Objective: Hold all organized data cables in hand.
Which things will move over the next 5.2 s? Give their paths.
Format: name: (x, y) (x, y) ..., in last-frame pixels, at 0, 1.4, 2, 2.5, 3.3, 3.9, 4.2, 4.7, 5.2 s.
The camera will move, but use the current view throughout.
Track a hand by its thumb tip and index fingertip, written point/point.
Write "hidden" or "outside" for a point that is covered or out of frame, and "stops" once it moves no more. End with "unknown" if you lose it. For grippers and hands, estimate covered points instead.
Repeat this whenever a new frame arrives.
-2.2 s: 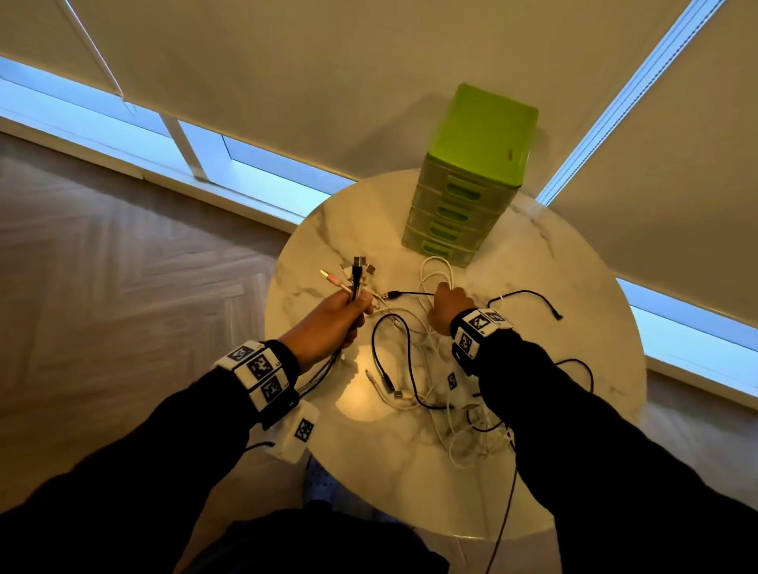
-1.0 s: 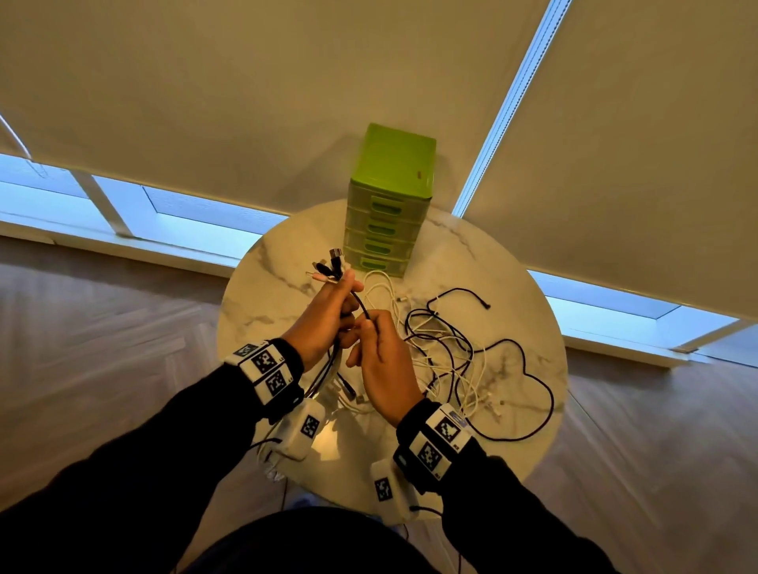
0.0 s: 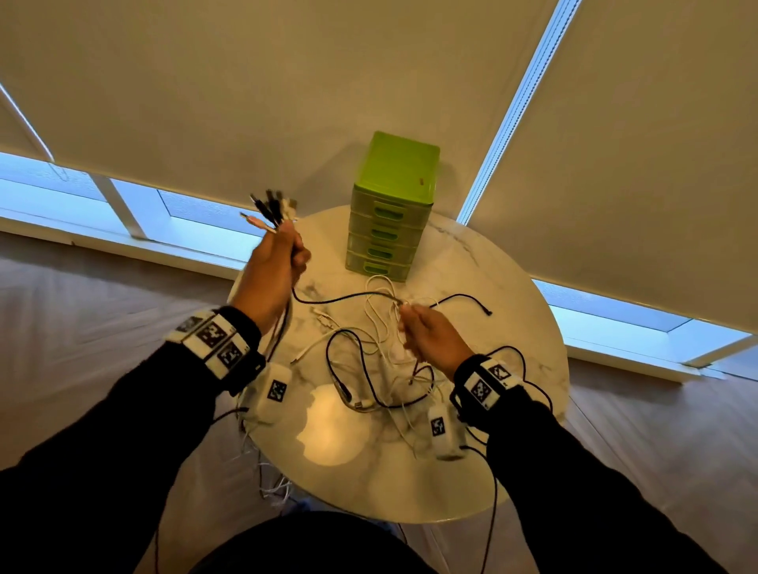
bundle of data cables: (282, 237) (348, 268) (279, 220) (388, 255) (574, 387) (545, 375) (544, 372) (534, 358) (578, 394)
black USB cable: (370, 295) (363, 297) (372, 301) (421, 321) (586, 448) (583, 417) (587, 430) (614, 436) (609, 468)
left hand: (285, 222)/(298, 249) (369, 253)/(368, 283) (288, 208)/(292, 227) (410, 248)/(403, 261) (618, 373)/(600, 380) (572, 346)/(577, 370) (572, 345)/(577, 371) (559, 322)/(551, 342) (606, 360)/(619, 394)
right hand: (401, 304)/(400, 329) (357, 306)/(354, 310) (418, 336)/(425, 359) (442, 314)/(444, 324) (567, 462)/(553, 461) (574, 461)/(586, 413) (589, 441)/(575, 426) (638, 443)/(624, 456) (597, 455)/(594, 413)

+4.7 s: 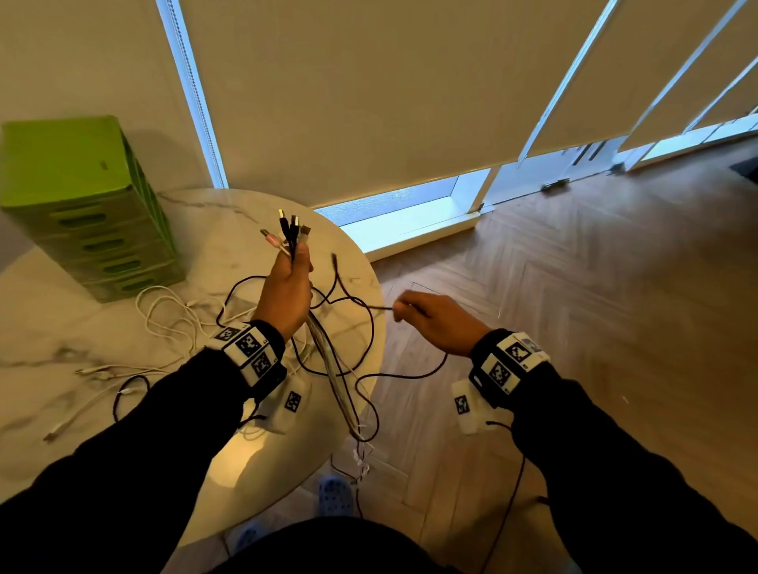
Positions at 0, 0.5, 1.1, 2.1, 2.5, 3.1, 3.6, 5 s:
bundle of data cables: (301, 284) (336, 295) (262, 311) outside outside outside outside outside
black USB cable: (384, 308) (382, 336) hidden hidden hidden hidden hidden hidden
left hand: (297, 242)/(310, 262) (341, 255)/(362, 276) (284, 289)/(292, 282) outside outside outside outside outside
right hand: (397, 303)/(397, 317) (378, 330)/(370, 298) (254, 325)/(254, 339) outside outside outside (1, 457)/(34, 446) (56, 290)/(51, 294)

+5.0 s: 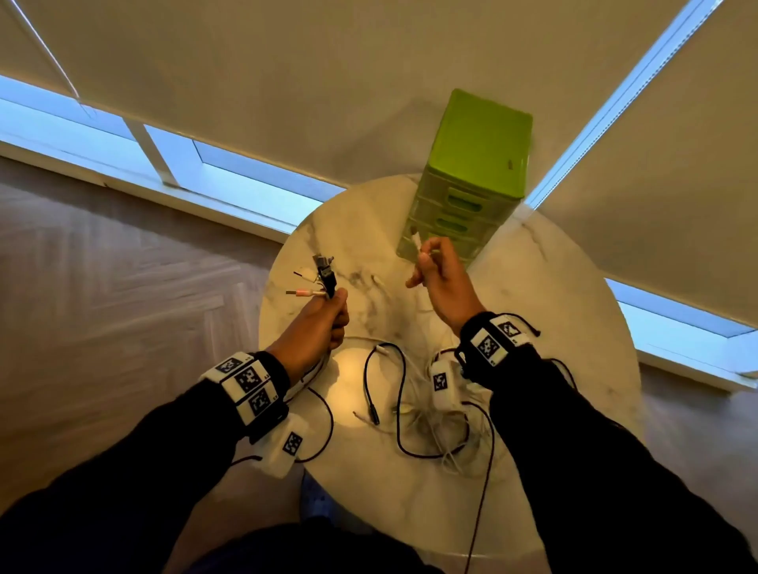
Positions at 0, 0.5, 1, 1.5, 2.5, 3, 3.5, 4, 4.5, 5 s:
bundle of data cables: (328, 302) (381, 294) (409, 334) (402, 313) (416, 288) (377, 215) (436, 281) (368, 221) (428, 287) (480, 302)
white data cable: (424, 260) (411, 322) (440, 350) (431, 363) (435, 306) (451, 304) (456, 309) (445, 301) (461, 305) (548, 326)
left hand: (342, 289)/(335, 310) (405, 286)/(393, 307) (453, 327)/(425, 349) (422, 289)/(429, 319) (430, 254)/(456, 289) (396, 177)/(411, 215) (467, 276)/(470, 304) (394, 204)/(408, 240) (463, 275)/(463, 309) (507, 301)/(515, 319)
right hand: (423, 256)/(421, 258) (421, 324)/(417, 332) (442, 353)/(431, 358) (432, 373)/(428, 406) (438, 328)/(426, 356) (488, 329)/(487, 354) (456, 311)/(433, 305) (470, 336)/(465, 355) (446, 301)/(429, 296) (560, 349)/(548, 353)

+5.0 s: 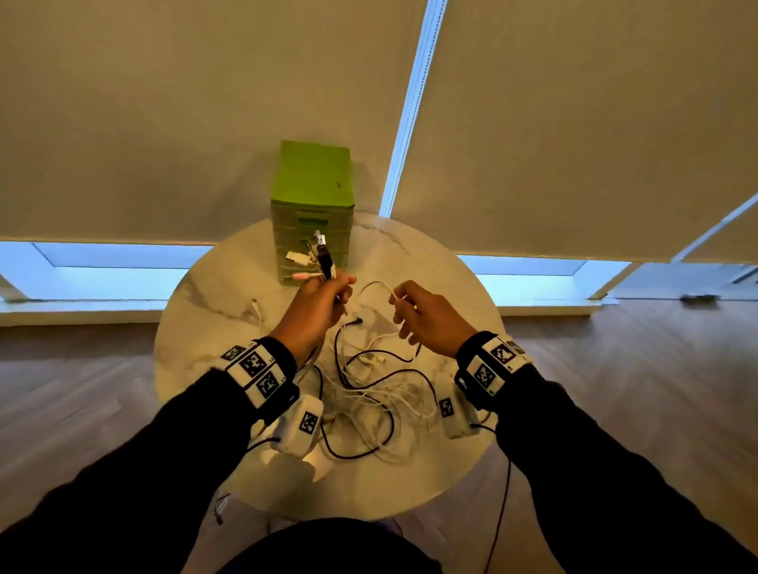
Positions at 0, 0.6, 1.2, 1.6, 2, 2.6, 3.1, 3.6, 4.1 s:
bundle of data cables: (326, 282) (484, 355) (502, 356) (492, 350) (487, 346) (473, 337) (485, 336) (419, 327) (340, 336)
white data cable: (381, 284) (509, 401) (535, 443) (499, 384) (501, 374) hidden hidden hidden hidden
left hand: (344, 275)/(354, 285) (516, 353)/(527, 353) (521, 321)/(532, 346) (511, 310)/(510, 335) (501, 304)/(507, 328) (483, 294)/(487, 316) (509, 306)/(500, 321) (435, 330)/(430, 319) (382, 403)/(392, 387)
right hand: (398, 299)/(394, 305) (502, 425)/(502, 386) (554, 425)/(551, 397) (495, 385)/(498, 395) (502, 376)/(495, 378) (539, 452)/(549, 432) (482, 348)/(470, 324) (411, 348)/(396, 349) (323, 300)/(343, 310)

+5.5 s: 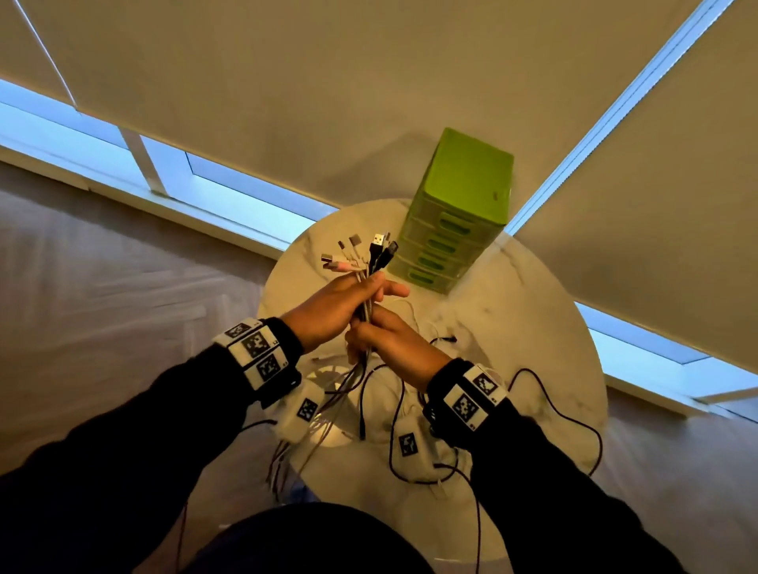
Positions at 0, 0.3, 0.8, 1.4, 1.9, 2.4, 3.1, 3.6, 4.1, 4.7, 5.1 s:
bundle of data cables: (366, 305) (320, 295) (303, 284) (348, 289) (377, 304) (387, 305) (338, 245) (394, 286) (347, 232) (399, 278) (414, 287)
white data cable: (358, 304) (358, 304) (352, 326) (384, 308) (403, 328) (396, 332) (389, 313) (408, 291) (397, 313) (415, 271) (430, 298)
left hand: (378, 271)/(387, 306) (332, 250)/(335, 286) (314, 270)/(307, 291) (372, 276)/(360, 289) (396, 283)/(387, 307) (394, 293)/(399, 318) (338, 207)/(343, 247) (402, 270)/(415, 302) (352, 187)/(361, 212) (420, 257)/(428, 292) (456, 275)/(455, 293)
right hand: (349, 331)/(354, 334) (303, 343)/(315, 323) (346, 341)/(361, 329) (381, 308)/(380, 320) (416, 339)/(413, 346) (413, 344)/(413, 354) (423, 342)/(425, 357) (413, 302)/(407, 332) (424, 371)/(432, 397) (421, 286)/(413, 305) (436, 314)/(425, 329)

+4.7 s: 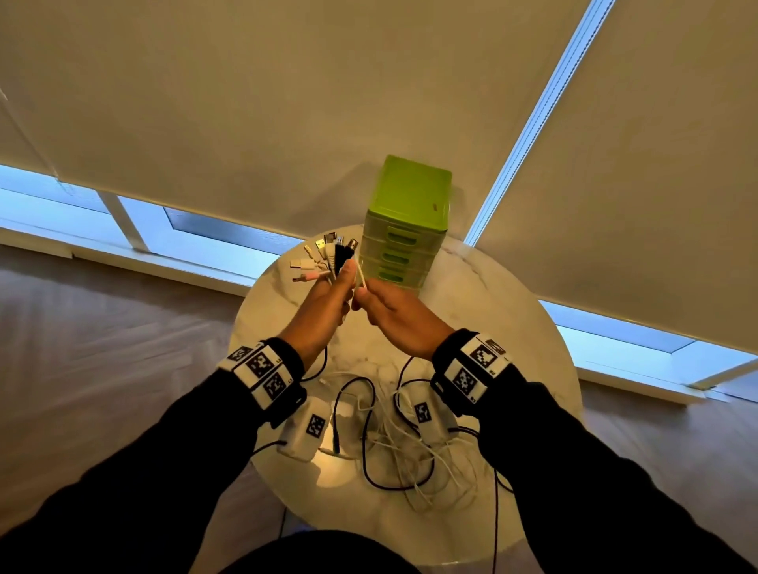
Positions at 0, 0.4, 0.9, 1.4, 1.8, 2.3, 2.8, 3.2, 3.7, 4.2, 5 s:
bundle of data cables: (336, 282) (349, 287) (277, 245) (374, 283) (492, 348) (550, 411) (532, 398) (513, 381) (509, 372) (521, 365) (438, 344)
white data cable: (362, 279) (380, 303) (358, 305) (411, 300) (521, 418) (654, 464) (558, 432) (529, 447) (525, 466) hidden hidden
left hand: (352, 260)/(364, 291) (383, 271)/(388, 289) (286, 210)/(301, 235) (390, 276)/(392, 290) (518, 323)/(522, 331) (585, 371)/(588, 398) (561, 358)/(559, 377) (535, 338)/(534, 363) (530, 323)/(528, 348) (546, 338)/(535, 356) (462, 432)/(480, 428)
right hand: (358, 287)/(357, 306) (379, 313)/(373, 329) (401, 349)/(407, 373) (432, 286)/(426, 314) (547, 445)/(536, 439) (648, 490)/(626, 511) (532, 454)/(530, 447) (558, 434)/(551, 434) (582, 550)/(579, 524) (508, 376)/(497, 378) (430, 323)/(451, 337)

